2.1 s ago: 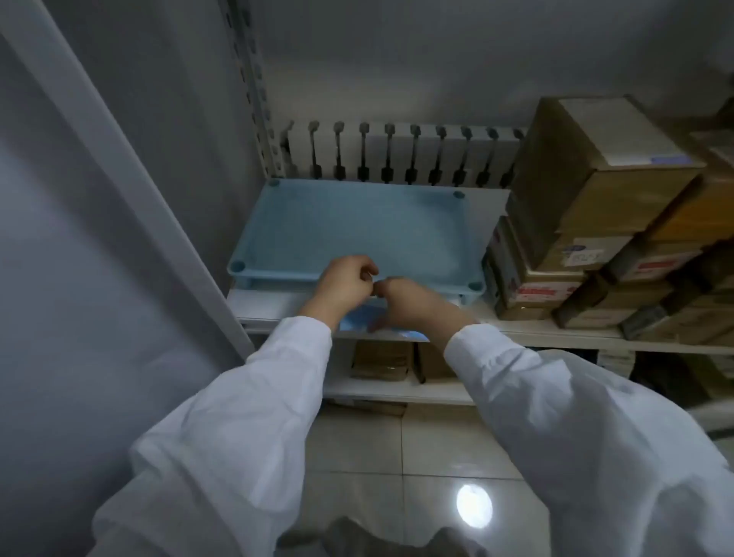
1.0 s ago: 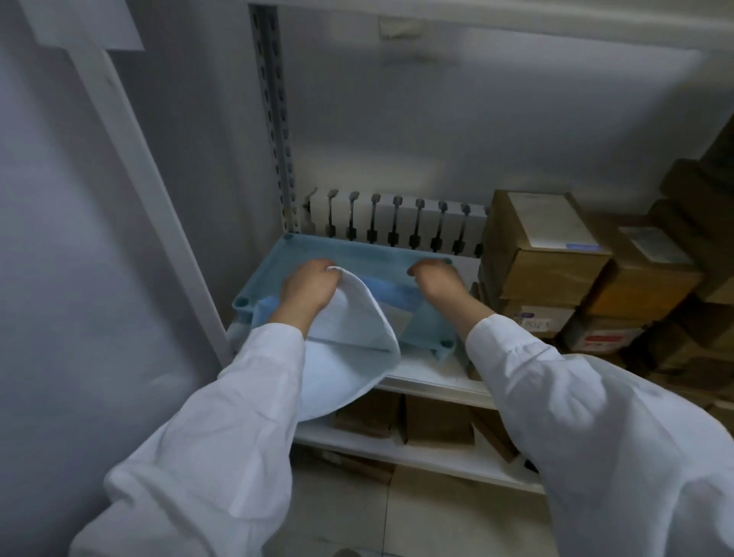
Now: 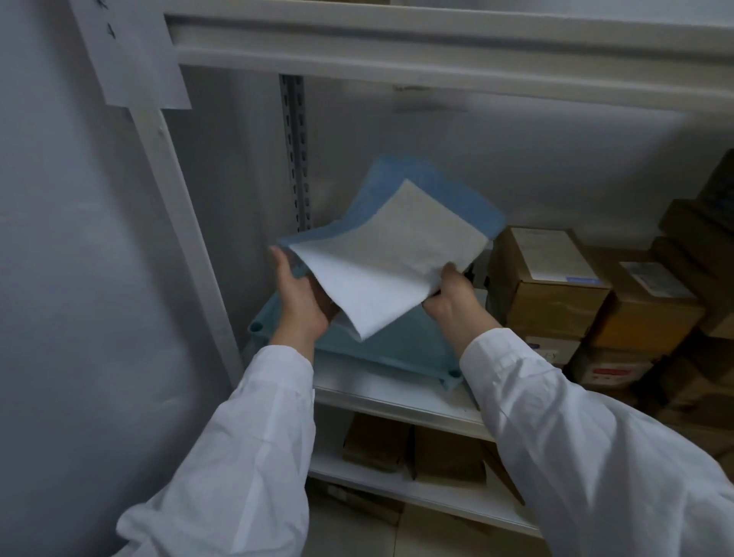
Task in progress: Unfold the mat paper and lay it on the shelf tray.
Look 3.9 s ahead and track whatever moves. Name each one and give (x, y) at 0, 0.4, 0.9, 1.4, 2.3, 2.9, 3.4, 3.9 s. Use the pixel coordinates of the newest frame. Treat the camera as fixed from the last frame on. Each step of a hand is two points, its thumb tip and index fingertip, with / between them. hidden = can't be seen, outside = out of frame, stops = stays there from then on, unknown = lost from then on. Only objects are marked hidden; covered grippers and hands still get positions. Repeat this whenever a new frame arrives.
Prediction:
white mat paper with blue border: (392, 247) (361, 300) (355, 279) (364, 270) (375, 305) (354, 311) (353, 312) (353, 319)
left hand: (279, 243)/(334, 251) (334, 274)/(334, 268) (347, 280)/(349, 269) (348, 283)/(356, 272) (318, 301)/(317, 299) (291, 306)/(260, 309) (356, 328)/(349, 305) (357, 334)/(348, 309)
right hand: (440, 261)/(433, 258) (407, 272)/(405, 266) (388, 315)/(401, 307) (413, 288)/(403, 265) (396, 337)/(387, 321) (373, 347)/(359, 340) (384, 330)/(389, 323) (413, 315)/(419, 321)

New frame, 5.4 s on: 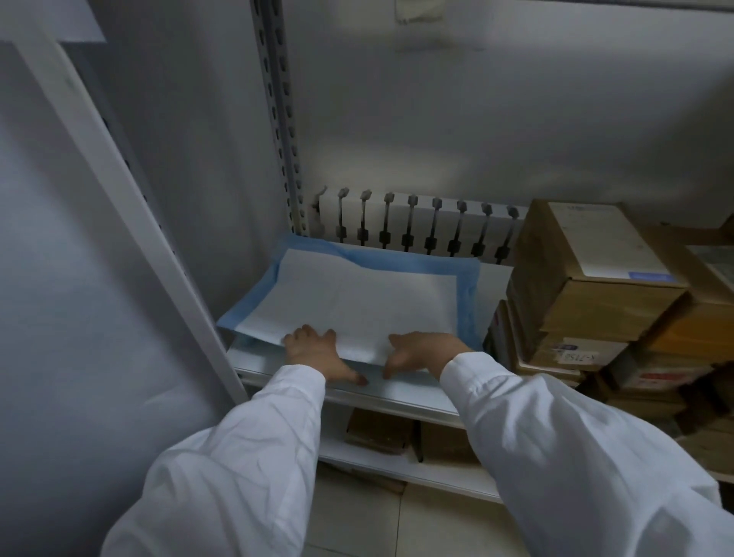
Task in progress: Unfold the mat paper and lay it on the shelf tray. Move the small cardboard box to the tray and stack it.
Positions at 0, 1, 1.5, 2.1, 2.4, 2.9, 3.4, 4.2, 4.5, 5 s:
cardboard box with white and blue top label: (593, 270) (593, 270) (581, 275) (537, 239) (465, 262) (457, 291) (424, 288) (310, 274) (303, 273) (295, 278)
cardboard box with handwritten number sticker: (571, 350) (571, 350) (571, 350) (571, 350) (571, 350) (550, 307) (505, 258) (355, 238) (338, 239) (322, 240)
left hand: (362, 378)/(329, 337) (377, 296)/(374, 273) (527, 233)/(509, 257) (544, 223)/(551, 238) (461, 241)/(467, 252) (460, 267)/(452, 277) (426, 272)/(419, 285) (305, 261)/(307, 264) (293, 257)/(298, 263) (267, 249)/(251, 263)
right hand: (381, 375)/(390, 348) (406, 295)/(406, 279) (570, 197)/(597, 163) (610, 192)/(616, 170) (548, 290)/(544, 284) (518, 309)/(546, 263) (476, 258)/(541, 216) (355, 209)/(370, 218) (328, 208)/(354, 219) (316, 211)/(349, 216)

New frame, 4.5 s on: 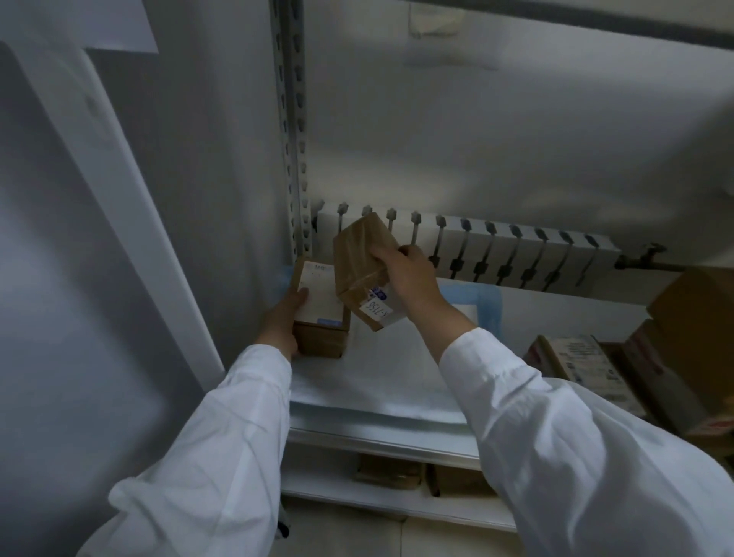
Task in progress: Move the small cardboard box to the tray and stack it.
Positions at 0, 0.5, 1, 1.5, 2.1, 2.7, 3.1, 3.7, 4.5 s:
cardboard box with white and blue top label: (321, 307) (314, 313) (319, 330) stops
cardboard box with handwritten number sticker: (370, 272) (346, 271) (320, 269) (313, 269) (323, 269) (317, 282) stops
cardboard box with shipping label and red-printed tape: (587, 373) (587, 373) (587, 373) (587, 373) (587, 373) (587, 373) (589, 385) (560, 350) (501, 337)
small worn cardboard box: (565, 437) (565, 437) (565, 437) (565, 437) (565, 437) (565, 437) (565, 437) (565, 437) (552, 391)
left hand: (313, 290)/(316, 295) (282, 281)/(260, 295) (290, 252)/(311, 261) (281, 261)/(302, 269) (324, 246)/(274, 222) (498, 302)/(497, 294) (577, 358)/(553, 367) (575, 354)/(530, 349) (514, 338)/(503, 337)
right hand: (366, 241)/(385, 249) (346, 242)/(376, 244) (336, 259)/(336, 241) (327, 265)/(331, 268) (359, 247)/(360, 244) (524, 300)/(519, 293) (573, 348)/(579, 351) (592, 315)/(578, 320) (540, 390)/(570, 375)

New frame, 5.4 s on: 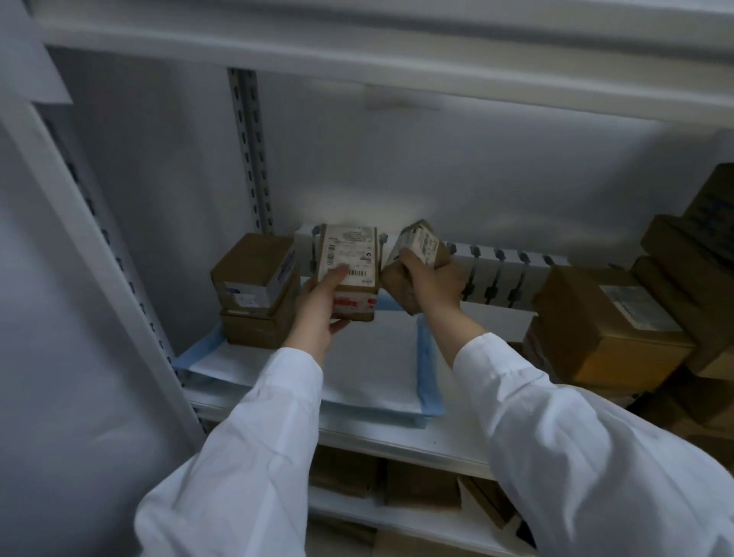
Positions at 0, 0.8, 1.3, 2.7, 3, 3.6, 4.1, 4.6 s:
cardboard box with shipping label and red-printed tape: (349, 271) (247, 228) (252, 243) (244, 240) stops
small worn cardboard box: (414, 264) (287, 195) (274, 190) (244, 196) stops
cardboard box with orange tape: (610, 327) (610, 327) (610, 327) (610, 327) (610, 327) (585, 314) (544, 316) (534, 310)
left hand: (348, 267)/(341, 272) (232, 205)/(242, 208) (223, 206)/(242, 229) (259, 159)/(255, 145) (349, 200)/(368, 212) (531, 309)/(522, 312) (574, 304)/(574, 328) (567, 306)/(560, 314)
right hand: (395, 246)/(424, 253) (278, 202)/(281, 197) (265, 183)/(270, 189) (313, 179)/(319, 195) (391, 216)/(383, 220) (555, 292)/(559, 279) (603, 287)/(594, 327) (626, 264)/(613, 256)

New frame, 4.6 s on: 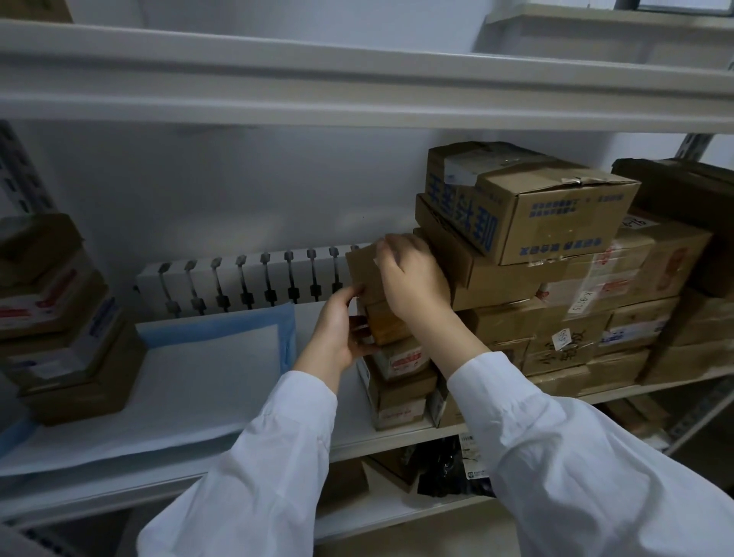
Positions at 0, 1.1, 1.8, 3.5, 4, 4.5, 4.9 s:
cardboard box with orange tape: (378, 293) (312, 303) (249, 322) hidden (153, 375) stops
cardboard box with barcode label and red-printed tape: (400, 357) (381, 323) (257, 282) (135, 324) (114, 331) (123, 332) (123, 332)
left hand: (361, 284)/(367, 292) (287, 299)/(292, 303) (222, 318)/(222, 319) unknown
right hand: (381, 240)/(382, 235) (354, 321)/(399, 285) (234, 267)/(286, 248) (134, 319)/(155, 327) (123, 322)/(145, 327) (184, 316)/(189, 336) (292, 310)/(309, 310)

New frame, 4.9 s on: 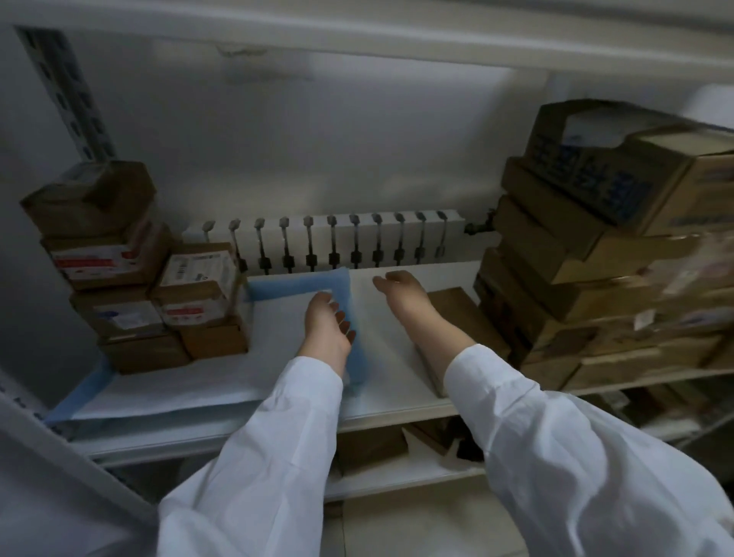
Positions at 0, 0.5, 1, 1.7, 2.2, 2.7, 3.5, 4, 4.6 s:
flat plain cardboard box: (464, 327) (457, 330) (451, 326) (391, 314) (362, 292) (314, 269) (194, 250) (190, 267) (192, 281)
plain-topped cardboard box with red-printed tape: (453, 382) (453, 382) (453, 382) (444, 351) (429, 284) (364, 243) (254, 193) (213, 199) (198, 221)
left hand: (335, 294)/(347, 300) (447, 333)/(431, 345) (450, 334)/(442, 341) (388, 324)/(380, 328) (372, 323)/(338, 307) (326, 296)/(304, 291) (174, 248)/(175, 265) (164, 256)/(158, 273) (155, 262)/(144, 269)
right hand: (374, 275)/(384, 275) (449, 306)/(472, 295) (463, 304)/(473, 295) (435, 364)/(486, 326) (423, 290)/(463, 288) (374, 249)/(393, 245) (241, 196)/(242, 209) (188, 188)/(219, 209) (163, 196)/(206, 224)

